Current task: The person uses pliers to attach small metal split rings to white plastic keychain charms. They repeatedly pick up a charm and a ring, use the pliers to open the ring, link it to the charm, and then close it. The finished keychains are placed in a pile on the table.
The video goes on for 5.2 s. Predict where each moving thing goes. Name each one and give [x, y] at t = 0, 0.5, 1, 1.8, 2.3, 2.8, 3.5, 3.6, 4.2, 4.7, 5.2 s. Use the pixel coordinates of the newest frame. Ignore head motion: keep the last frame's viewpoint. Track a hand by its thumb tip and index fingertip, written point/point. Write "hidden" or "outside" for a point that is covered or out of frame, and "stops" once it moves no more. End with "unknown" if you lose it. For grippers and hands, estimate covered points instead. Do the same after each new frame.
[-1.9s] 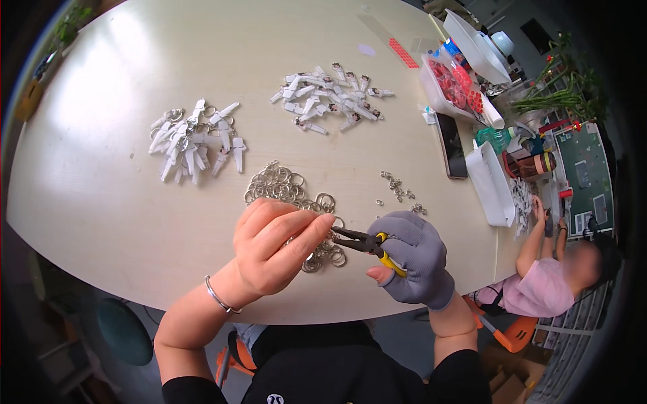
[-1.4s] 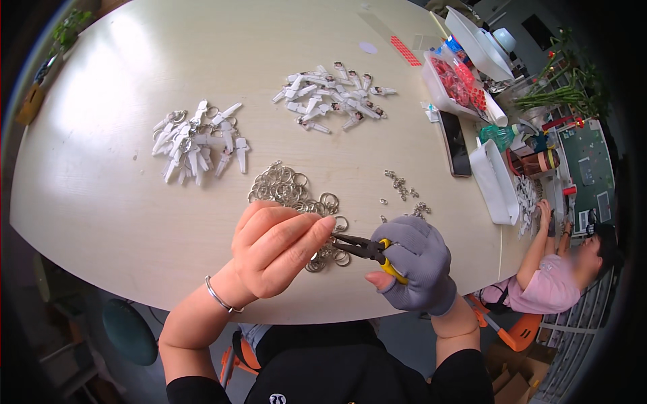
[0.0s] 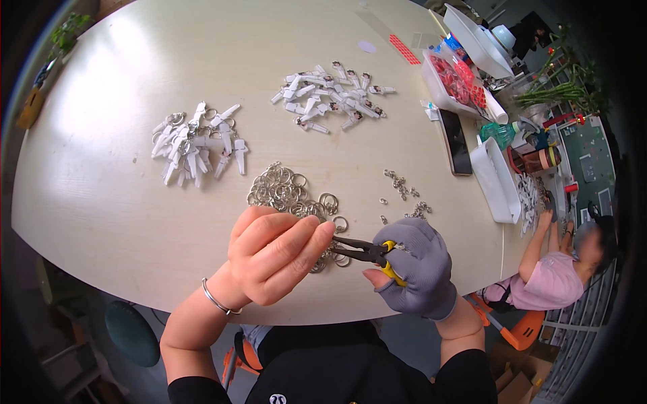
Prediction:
yellow-handled pliers: [376, 254] [376, 255] [325, 112] [399, 184] [386, 179] [388, 177] [358, 192] [357, 193] [355, 189] [334, 181] [349, 178]
white plastic charm: hidden hidden hidden [288, 174] [293, 179] [308, 189] [333, 224] [332, 224] [320, 208] [308, 191] [321, 202]
small metal jump ring: hidden hidden hidden hidden hidden [370, 193] [346, 219] [346, 220] [339, 213] [316, 189] [329, 199]
left hand: [311, 235]/[331, 224] [309, 234]/[326, 221] [211, 138]/[205, 120] [298, 177]/[304, 168] [302, 182]/[312, 176] [316, 198]/[326, 192] [349, 234]/[337, 233] [350, 235]/[337, 234] [333, 223]/[332, 214] [307, 195]/[311, 187] [318, 205]/[321, 196]
right hand: [366, 273]/[385, 261] [368, 272]/[391, 265] [322, 136]/[333, 130] [393, 199]/[397, 197] [381, 195]/[387, 194] [380, 195]/[383, 194] [350, 218]/[352, 217] [350, 220]/[352, 219] [345, 215]/[347, 213] [334, 204]/[343, 192] [338, 194]/[349, 198]

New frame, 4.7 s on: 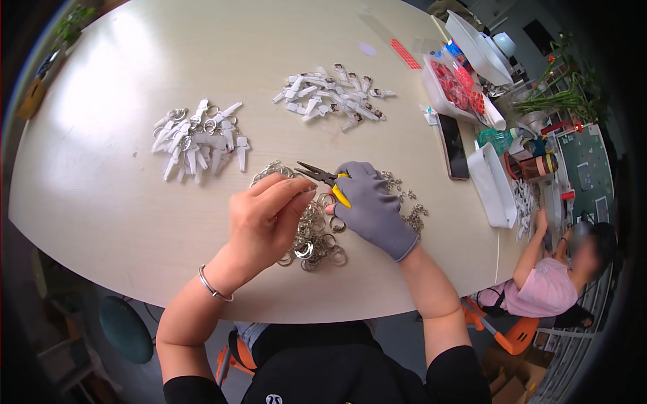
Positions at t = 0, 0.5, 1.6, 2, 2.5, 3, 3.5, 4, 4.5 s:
yellow-handled pliers: [332, 181] [347, 178] [365, 172] [367, 171] [367, 175] [380, 217] [366, 253] [366, 262] [369, 255]
white plastic charm: [306, 189] [318, 200] hidden hidden hidden hidden hidden hidden hidden
small metal jump ring: [314, 187] [326, 197] [335, 208] [336, 208] [336, 209] hidden hidden hidden hidden
metal key ring with chain: hidden [338, 204] [350, 203] [352, 201] [352, 207] [344, 217] [336, 227] [327, 237] [322, 241]
left hand: [305, 193]/[309, 185] [315, 203]/[319, 194] [321, 216]/[328, 206] [322, 219]/[328, 206] [322, 218]/[329, 205] [316, 224]/[327, 205] [315, 231]/[326, 212] [311, 232]/[327, 214] [300, 228]/[313, 228]
right hand: [331, 204]/[341, 192] [336, 194]/[346, 198] [357, 191]/[347, 199] [358, 191]/[346, 199] [356, 196]/[346, 207] [363, 250]/[365, 235] [354, 281]/[376, 263] [354, 276]/[373, 266] [356, 272]/[376, 261]

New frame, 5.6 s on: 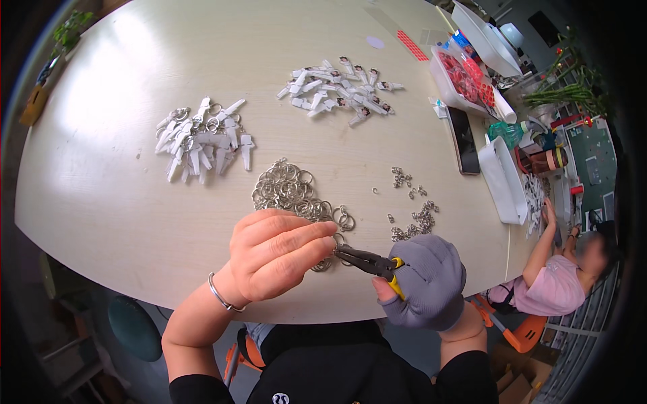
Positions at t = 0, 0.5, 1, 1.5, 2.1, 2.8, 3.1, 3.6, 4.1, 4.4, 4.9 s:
yellow-handled pliers: [384, 268] [388, 253] [388, 257] [383, 253] [383, 251] [376, 255] [377, 207] [371, 98] [380, 160] [376, 168] [372, 188]
white plastic charm: hidden [330, 240] [333, 236] [334, 240] [330, 256] [330, 255] [307, 205] hidden hidden hidden hidden
small metal jump ring: hidden [337, 240] [340, 237] [341, 239] [346, 256] [346, 256] hidden hidden hidden hidden hidden
metal key ring with chain: [339, 241] [331, 250] [333, 250] [334, 251] [337, 264] [338, 262] [321, 213] hidden hidden hidden hidden
white plastic charm: hidden hidden hidden hidden hidden hidden hidden hidden [336, 106] [339, 150] [340, 195]
left hand: [312, 236]/[323, 241] [313, 233]/[326, 227] [309, 238]/[330, 229] [315, 239]/[330, 232] [341, 257]/[337, 250] [340, 258]/[338, 248] [306, 202]/[305, 193] [234, 140]/[228, 114] [344, 144]/[343, 130] [329, 154]/[327, 144] [359, 203]/[358, 204]
right hand: [375, 280]/[395, 275] [377, 271]/[396, 261] [377, 272]/[397, 265] [374, 271]/[396, 266] [367, 262]/[396, 256] [362, 265]/[379, 254] [367, 222]/[379, 212] [366, 123]/[368, 113] [376, 183]/[382, 177] [369, 192]/[378, 184] [369, 207]/[378, 195]

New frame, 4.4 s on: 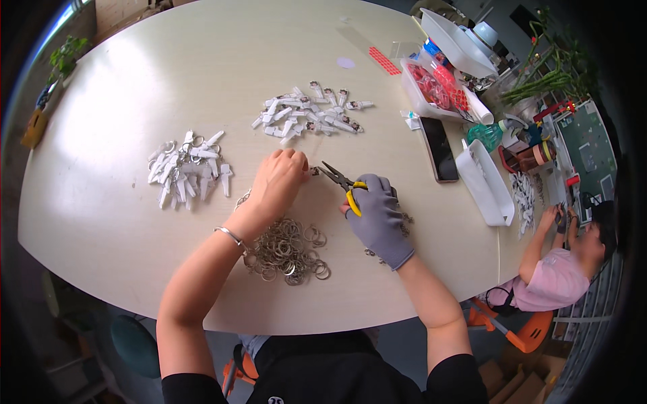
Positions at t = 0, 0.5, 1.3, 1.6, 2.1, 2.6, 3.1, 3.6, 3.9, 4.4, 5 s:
yellow-handled pliers: [348, 186] [338, 205] [349, 201] [343, 202] [347, 202] [315, 208] [350, 187] [347, 187] [347, 185] [358, 190] [363, 256]
white plastic charm: [311, 172] [308, 215] [313, 229] [316, 234] [295, 214] [273, 192] [307, 219] hidden hidden hidden hidden
small metal jump ring: hidden hidden [329, 230] [328, 232] [318, 218] [284, 185] [315, 216] [319, 228] [323, 229] [321, 233] [313, 238]
metal key ring with chain: hidden hidden hidden hidden hidden [317, 233] [341, 217] [337, 222] [337, 221] [347, 222] [312, 246]
left hand: [302, 176]/[300, 167] [325, 220]/[327, 222] [321, 234]/[314, 233] [322, 243]/[314, 235] [308, 220]/[309, 212] [282, 192]/[280, 187] [309, 223]/[310, 215] [316, 234]/[316, 227] [317, 237]/[317, 229] [311, 238]/[317, 226] [306, 239]/[314, 227]
right hand: [343, 208]/[350, 200] [336, 223]/[343, 212] [335, 228]/[339, 227] [330, 231]/[334, 232] [323, 225]/[327, 221] [321, 229]/[327, 218] [347, 204]/[340, 219] [347, 208]/[338, 225] [346, 205]/[336, 223] [354, 209]/[343, 224] [356, 276]/[376, 262]

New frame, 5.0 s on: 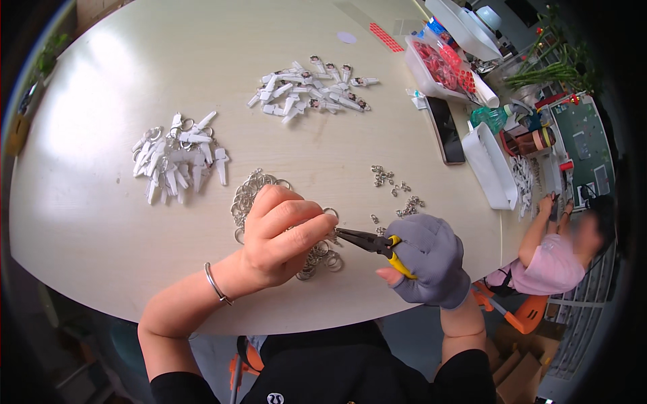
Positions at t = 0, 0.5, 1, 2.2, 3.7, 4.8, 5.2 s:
yellow-handled pliers: [383, 246] [375, 259] [371, 266] [374, 269] [395, 199] [381, 198] [378, 189]
small metal jump ring: [336, 231] [333, 238] [331, 246] [330, 251] hidden hidden hidden
metal key ring with chain: [332, 239] [329, 246] [325, 254] [326, 259] hidden hidden hidden
white plastic charm: hidden hidden hidden hidden hidden [320, 164] [332, 179]
left hand: [323, 231]/[336, 218] [317, 238]/[332, 226] [316, 242]/[333, 232] [314, 235]/[331, 235] [194, 141]/[184, 135] [313, 171]/[315, 163] [327, 184]/[329, 179]
right hand: [376, 269]/[397, 253] [363, 286]/[378, 267] [360, 290]/[380, 275] [367, 291]/[390, 283] [391, 225]/[374, 233] [380, 219]/[383, 215] [377, 208]/[378, 207]

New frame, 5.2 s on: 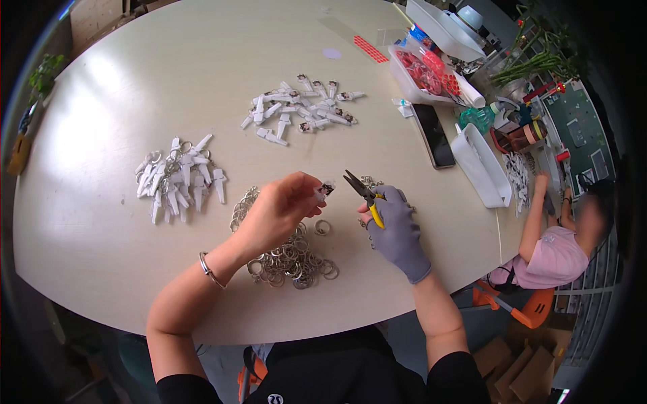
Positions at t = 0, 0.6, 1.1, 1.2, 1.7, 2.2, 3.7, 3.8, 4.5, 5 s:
yellow-handled pliers: [369, 198] [371, 194] [366, 190] [365, 191] [350, 196] [351, 199] [347, 199] [350, 196] [372, 189] [378, 192]
white plastic charm: [322, 192] [329, 202] [334, 213] [333, 215] [331, 219] [334, 227] [308, 190] [310, 192] hidden hidden
small metal jump ring: hidden [355, 212] [346, 212] [345, 214] [340, 221] [341, 225] [316, 187] [318, 188] [340, 219] [340, 218]
metal key ring with chain: hidden hidden hidden hidden hidden hidden [339, 219] [341, 218] [356, 220] [360, 222]
left hand: [318, 197]/[320, 192] [323, 208]/[326, 200] [324, 220]/[332, 209] [329, 223]/[332, 211] [335, 230]/[324, 217] [335, 233]/[330, 226] [309, 192]/[312, 185] [310, 195]/[313, 188] [331, 224]/[333, 218] [331, 222]/[333, 216]
right hand: [369, 217]/[370, 216] [361, 215]/[367, 211] [353, 214]/[357, 211] [352, 216]/[357, 214] [349, 223]/[351, 217] [347, 224]/[346, 218] [341, 215]/[343, 220] [344, 214]/[345, 221] [368, 214]/[352, 217] [372, 217]/[357, 219]

